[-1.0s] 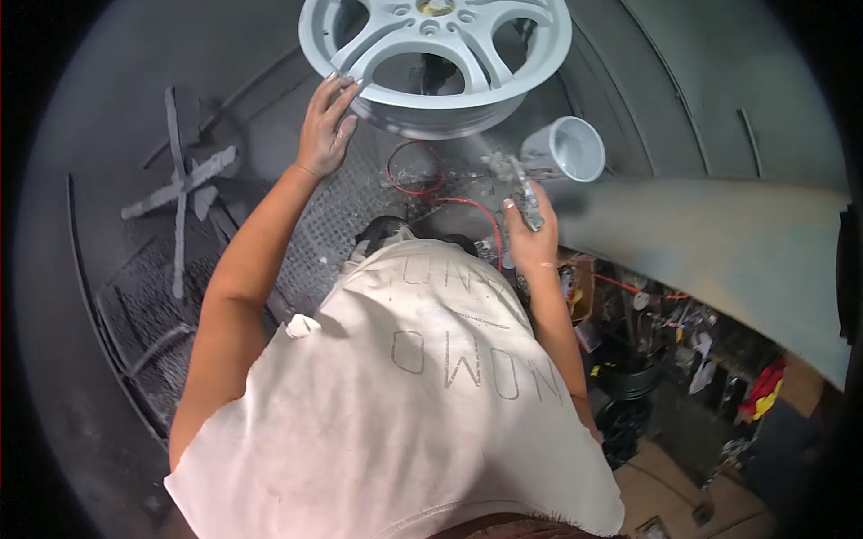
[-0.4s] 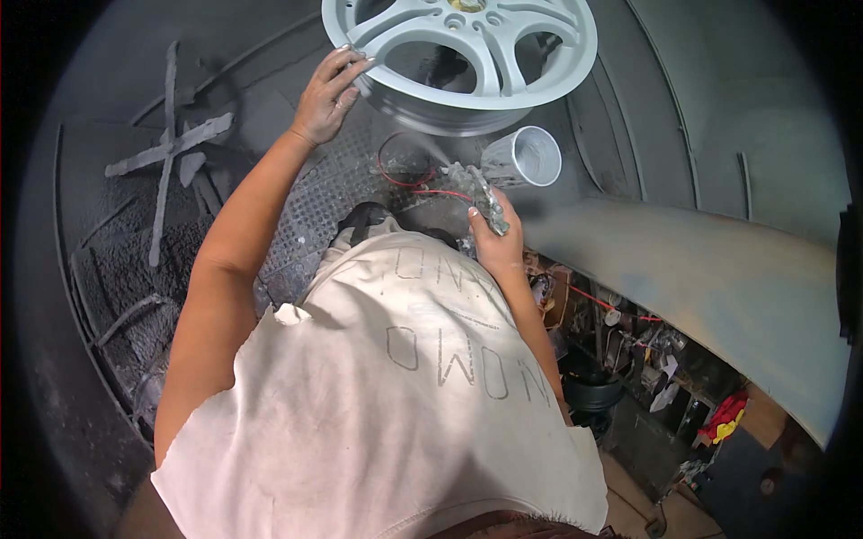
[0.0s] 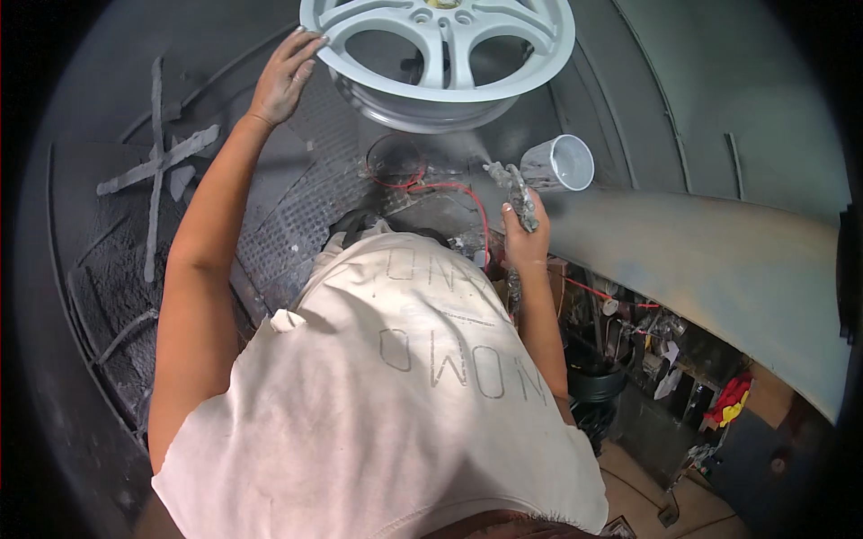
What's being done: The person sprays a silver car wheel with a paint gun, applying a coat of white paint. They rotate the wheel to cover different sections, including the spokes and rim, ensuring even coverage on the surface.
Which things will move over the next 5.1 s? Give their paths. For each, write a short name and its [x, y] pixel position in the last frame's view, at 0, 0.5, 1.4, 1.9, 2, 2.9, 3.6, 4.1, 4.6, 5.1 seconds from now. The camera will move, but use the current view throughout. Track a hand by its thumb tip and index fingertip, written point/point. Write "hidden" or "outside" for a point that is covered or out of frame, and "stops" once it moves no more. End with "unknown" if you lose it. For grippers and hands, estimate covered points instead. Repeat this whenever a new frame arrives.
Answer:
paint spray gun with white cup: [527, 181] [544, 179] [502, 179] [540, 170] [505, 178] [524, 158] [491, 166] [522, 173] [516, 178] [547, 177]
left hand: [316, 62]/[326, 38] [373, 103]/[378, 63] [361, 95]/[367, 63] [331, 78]/[341, 49] [317, 65]/[328, 36] [354, 85]/[361, 49] [357, 82]/[359, 48] [350, 74]/[353, 43] [350, 57]/[360, 18] [365, 81]/[366, 44]
right hand: [506, 207]/[518, 189] [521, 203]/[537, 188] [483, 213]/[495, 191] [512, 207]/[525, 186] [488, 223]/[497, 198] [500, 192]/[515, 173] [473, 199]/[485, 178] [494, 202]/[509, 185] [492, 208]/[507, 189] [517, 199]/[532, 185]

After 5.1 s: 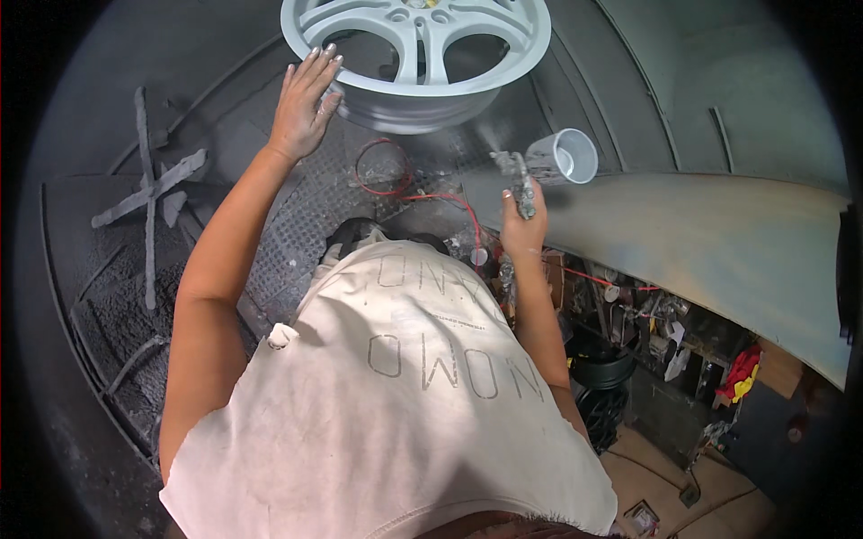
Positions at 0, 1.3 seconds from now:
left hand: [343, 93]/[341, 56] [303, 64]/[312, 39]

